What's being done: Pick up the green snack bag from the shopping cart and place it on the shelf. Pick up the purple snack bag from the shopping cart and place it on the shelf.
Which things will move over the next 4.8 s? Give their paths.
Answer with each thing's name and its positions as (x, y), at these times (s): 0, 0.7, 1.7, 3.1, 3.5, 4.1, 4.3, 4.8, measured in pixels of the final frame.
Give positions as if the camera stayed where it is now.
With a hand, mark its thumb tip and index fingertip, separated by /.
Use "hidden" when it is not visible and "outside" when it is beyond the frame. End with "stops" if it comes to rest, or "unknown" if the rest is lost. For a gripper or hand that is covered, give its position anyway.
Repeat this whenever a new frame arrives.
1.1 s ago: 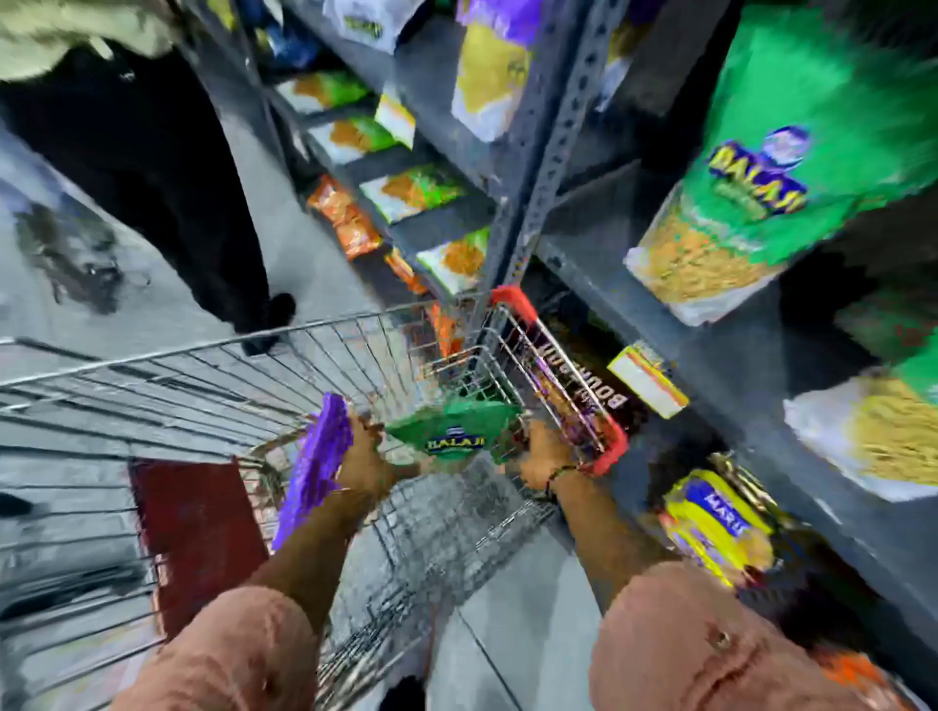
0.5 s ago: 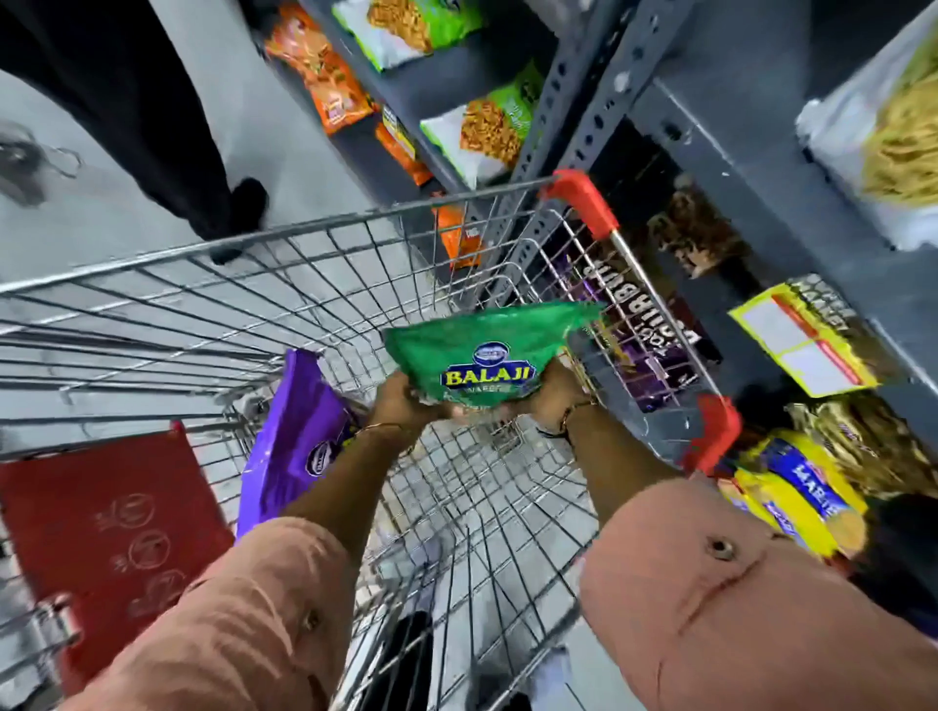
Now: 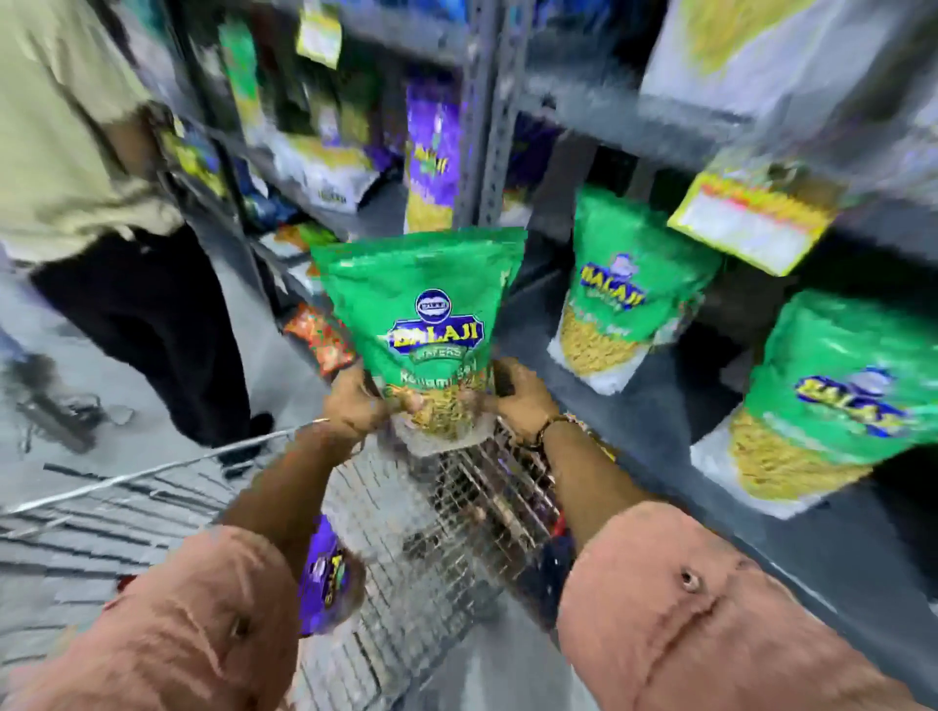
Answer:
purple Balaji Aloo Sev bag: (325, 576) (325, 576) (325, 576) (325, 576) (325, 576) (320, 566) (336, 514) (476, 255)
left hand: (419, 410)/(404, 375) outside unknown
right hand: (469, 405)/(481, 374) outside unknown

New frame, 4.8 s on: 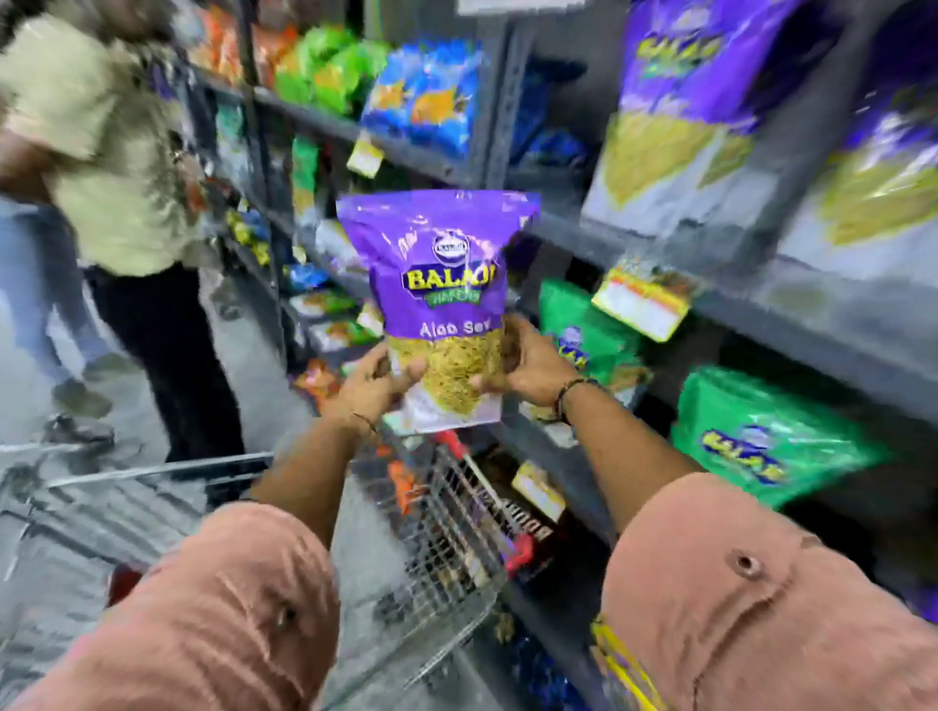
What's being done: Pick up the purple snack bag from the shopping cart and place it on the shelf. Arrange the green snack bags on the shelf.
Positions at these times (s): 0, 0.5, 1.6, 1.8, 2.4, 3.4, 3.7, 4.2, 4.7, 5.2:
purple Balaji Aloo Sev bag: (441, 308) (797, 139) (889, 157) (889, 159) (885, 154) (881, 164) stops
left hand: (419, 372)/(421, 358) (709, 149)/(708, 149) (840, 286)/(769, 219) (837, 280)/(776, 218) (671, 216)/(565, 151) (752, 205)/(661, 137) outside outside outside outside
right hand: (464, 391)/(485, 339) (759, 196)/(832, 184) (826, 297)/(877, 263) (831, 292)/(882, 261) (769, 259)/(920, 230) (919, 262)/outside unknown

